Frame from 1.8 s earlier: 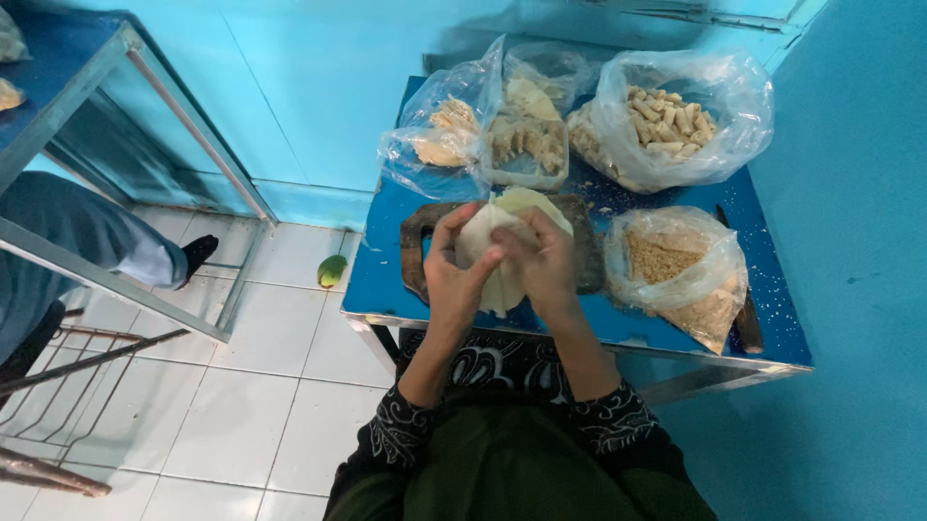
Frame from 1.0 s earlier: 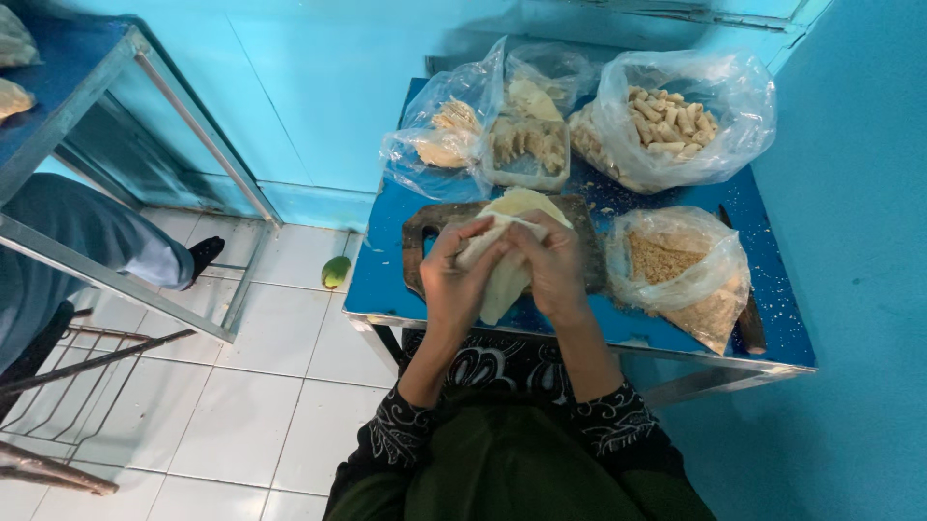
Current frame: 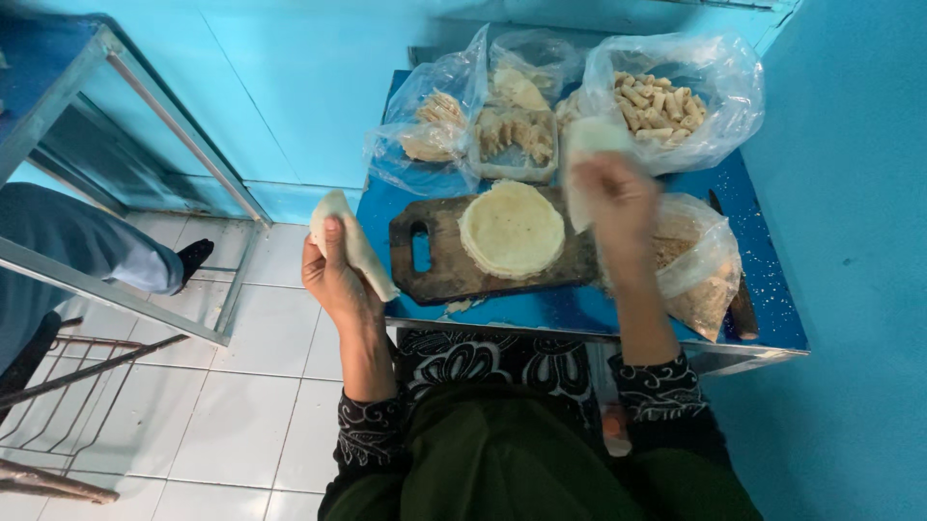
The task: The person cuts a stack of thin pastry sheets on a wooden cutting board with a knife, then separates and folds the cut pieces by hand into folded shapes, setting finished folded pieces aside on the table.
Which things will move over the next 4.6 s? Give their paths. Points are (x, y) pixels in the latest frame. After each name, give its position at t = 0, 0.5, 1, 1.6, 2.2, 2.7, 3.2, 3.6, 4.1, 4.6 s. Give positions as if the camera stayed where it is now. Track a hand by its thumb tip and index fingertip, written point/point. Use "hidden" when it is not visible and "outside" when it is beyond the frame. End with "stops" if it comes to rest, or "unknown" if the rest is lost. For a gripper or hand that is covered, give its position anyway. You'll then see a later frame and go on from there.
thin round pastry sheet: (591, 162) (514, 227) (637, 235) (621, 270) (509, 257) (514, 250) (513, 274) (506, 253) (523, 228) (519, 230)
thin round pastry sheet: (352, 246) (369, 244) (511, 187) (527, 222) (523, 190) (523, 190) (523, 190) (523, 190) hidden hidden
left hand: (323, 221)/(335, 224) (344, 221)/(352, 220) (494, 165)/(505, 161) (488, 203)/(487, 183) (455, 211)/(518, 212) (475, 241)/(495, 229) (474, 275)/(480, 258) (465, 237)/(474, 238) (499, 197)/(490, 197) (491, 231)/(477, 200)
right hand: (577, 176)/(576, 168) (519, 263)/(508, 255) (667, 208)/(676, 203) (646, 249)/(652, 237) (530, 275)/(517, 260) (563, 238)/(565, 227) (566, 251)/(565, 253) (559, 231)/(557, 223) (557, 191)/(557, 187) (554, 208)/(560, 188)

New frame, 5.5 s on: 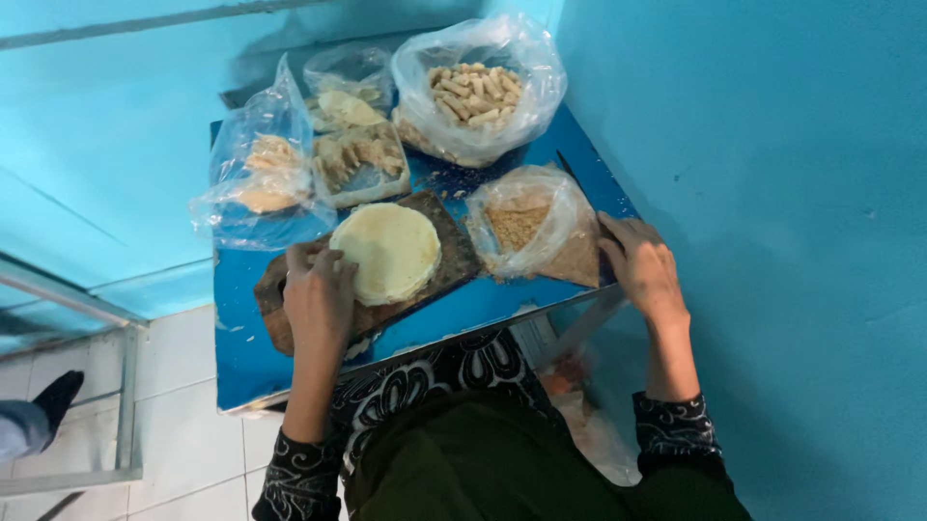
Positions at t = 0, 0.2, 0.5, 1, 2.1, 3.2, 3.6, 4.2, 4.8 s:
knife with wooden handle: (585, 195) (589, 212) (616, 197) (463, 249) (399, 228) (395, 245) stops
left hand: (351, 266)/(340, 255) (359, 276)/(352, 266) (371, 311)/(367, 287) (379, 318)/(366, 282) (355, 323)/(355, 281) (350, 270)/(379, 226) (356, 267)/(383, 225) (356, 268)/(382, 227) (355, 268)/(368, 236)
right hand: (606, 240)/(606, 212) (606, 245)/(600, 211) (625, 224)/(627, 202) (470, 273)/(466, 243) (435, 258)/(425, 221) (424, 288)/(407, 245) (429, 282)/(405, 247) (427, 279)/(403, 242) (433, 282)/(407, 246)

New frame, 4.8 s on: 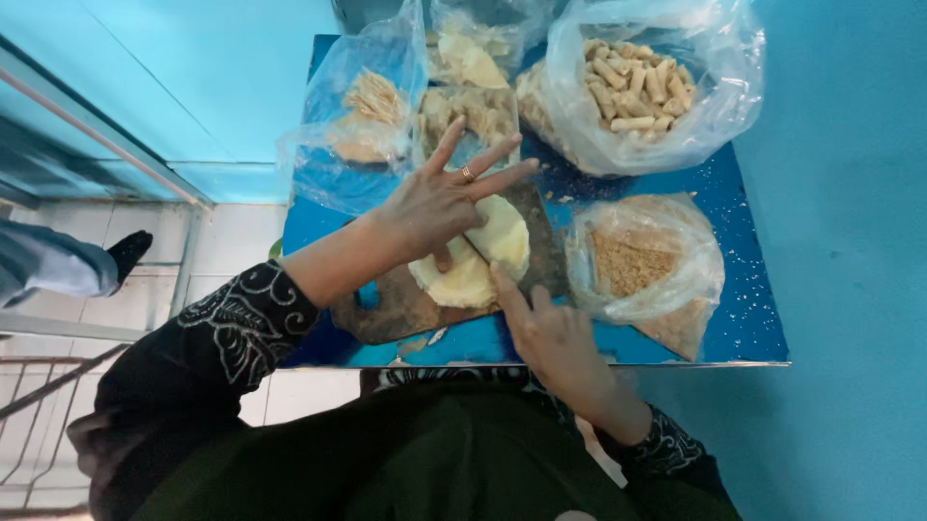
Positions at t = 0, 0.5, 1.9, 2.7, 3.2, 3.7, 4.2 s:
knife with wooden handle: (482, 258) (497, 272) (519, 304) (516, 304) (522, 308) (542, 305) (528, 284)
left hand: (436, 267)/(459, 235) (440, 259)/(467, 227) (447, 270)/(490, 235) (446, 270)/(480, 240) (454, 268)/(503, 215) (464, 318)/(479, 280) (452, 290)/(458, 251)
right hand: (519, 314)/(503, 267) (523, 332)/(516, 287) (549, 370)/(540, 324) (555, 380)/(547, 337) (559, 377)/(551, 333) (583, 367)/(575, 318) (562, 342)/(554, 295)

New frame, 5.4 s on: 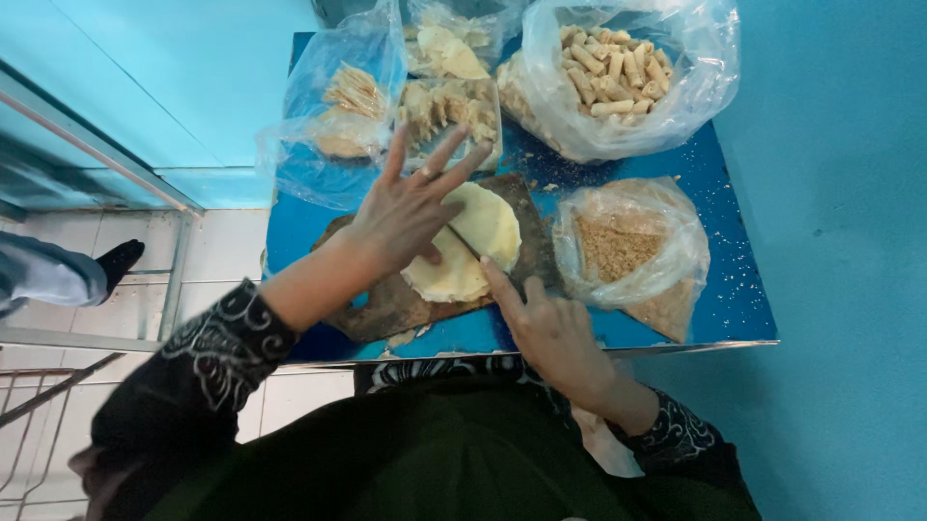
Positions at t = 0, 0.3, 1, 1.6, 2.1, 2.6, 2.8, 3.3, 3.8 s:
knife with wooden handle: (472, 252) (470, 247) (499, 281) (771, 284) (722, 256) (722, 272) stops
half-round stack of pastry sheets: (488, 223) (488, 223) (488, 223) (488, 223) (488, 223) (488, 223) (488, 223) (473, 217) (502, 197)
left hand: (428, 261)/(453, 201) (428, 262)/(448, 212) (424, 268)/(446, 213) (433, 266)/(440, 238) (410, 313)/(408, 282) (427, 315)/(425, 267) (438, 334)/(438, 278) (427, 306)/(442, 270) (426, 310)/(441, 276)
right hand: (519, 305)/(493, 258) (512, 305)/(491, 258) (547, 358)/(528, 304) (792, 336)/(798, 325) (745, 280)/(749, 272) (786, 286)/(806, 261) (702, 292)/(736, 267) (502, 276)/(488, 248) (529, 189)/(531, 173)

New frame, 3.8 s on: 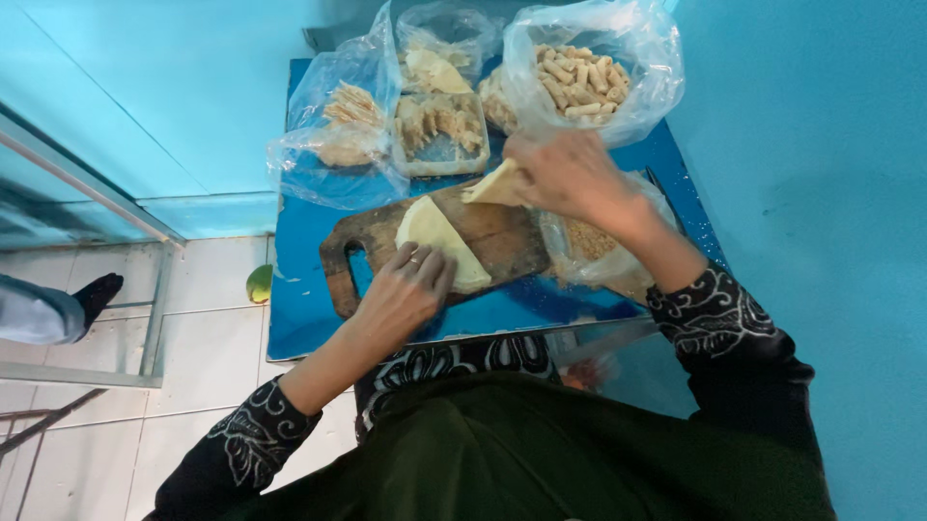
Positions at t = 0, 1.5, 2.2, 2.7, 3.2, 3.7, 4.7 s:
stack of thin pastry sheets: (437, 245) (437, 245) (437, 245) (434, 254) (436, 257) (457, 261) (457, 250)
half-round stack of pastry sheets: (497, 185) (442, 242) (434, 247) (439, 248) (441, 253) (456, 256) (456, 247)
left hand: (436, 287)/(449, 255) (431, 205)/(430, 195) (429, 217)/(423, 199) (425, 236)/(434, 205) (428, 242)/(422, 209) (428, 272)/(422, 240) (448, 294)/(449, 258)
right hand: (521, 173)/(523, 159) (460, 262)/(455, 222) (458, 279)/(455, 251) (468, 266)/(494, 258) (461, 275)/(485, 260) (496, 229)/(498, 198) (688, 227)/(695, 211)

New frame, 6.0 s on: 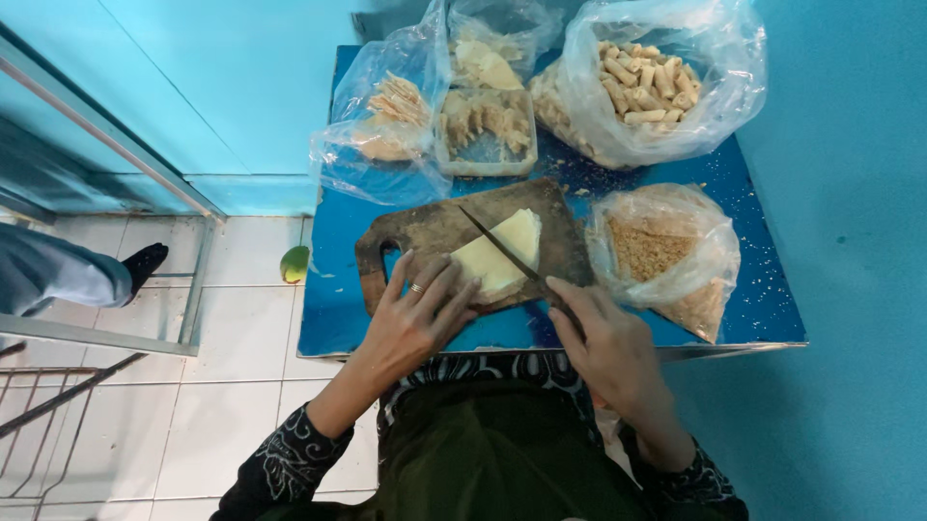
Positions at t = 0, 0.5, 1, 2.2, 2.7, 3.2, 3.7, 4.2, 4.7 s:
knife with wooden handle: (533, 275) (538, 267) (517, 287) (524, 290) (523, 295) (526, 298) (526, 296) stops
left hand: (470, 315)/(474, 277) (466, 313)/(481, 273) (469, 317)/(483, 276) (456, 282)/(515, 249) (459, 283)/(513, 251) (461, 280)/(518, 248) (461, 281)/(519, 250) (468, 262)/(520, 250) (462, 270)/(514, 250)
right hand: (552, 313)/(556, 277) (559, 314)/(565, 273) (538, 331)/(534, 285) (539, 340)/(541, 293) (535, 342)/(538, 296) (537, 345)/(539, 300) (542, 345)/(541, 304) (529, 341)/(530, 298) (535, 341)/(536, 299)

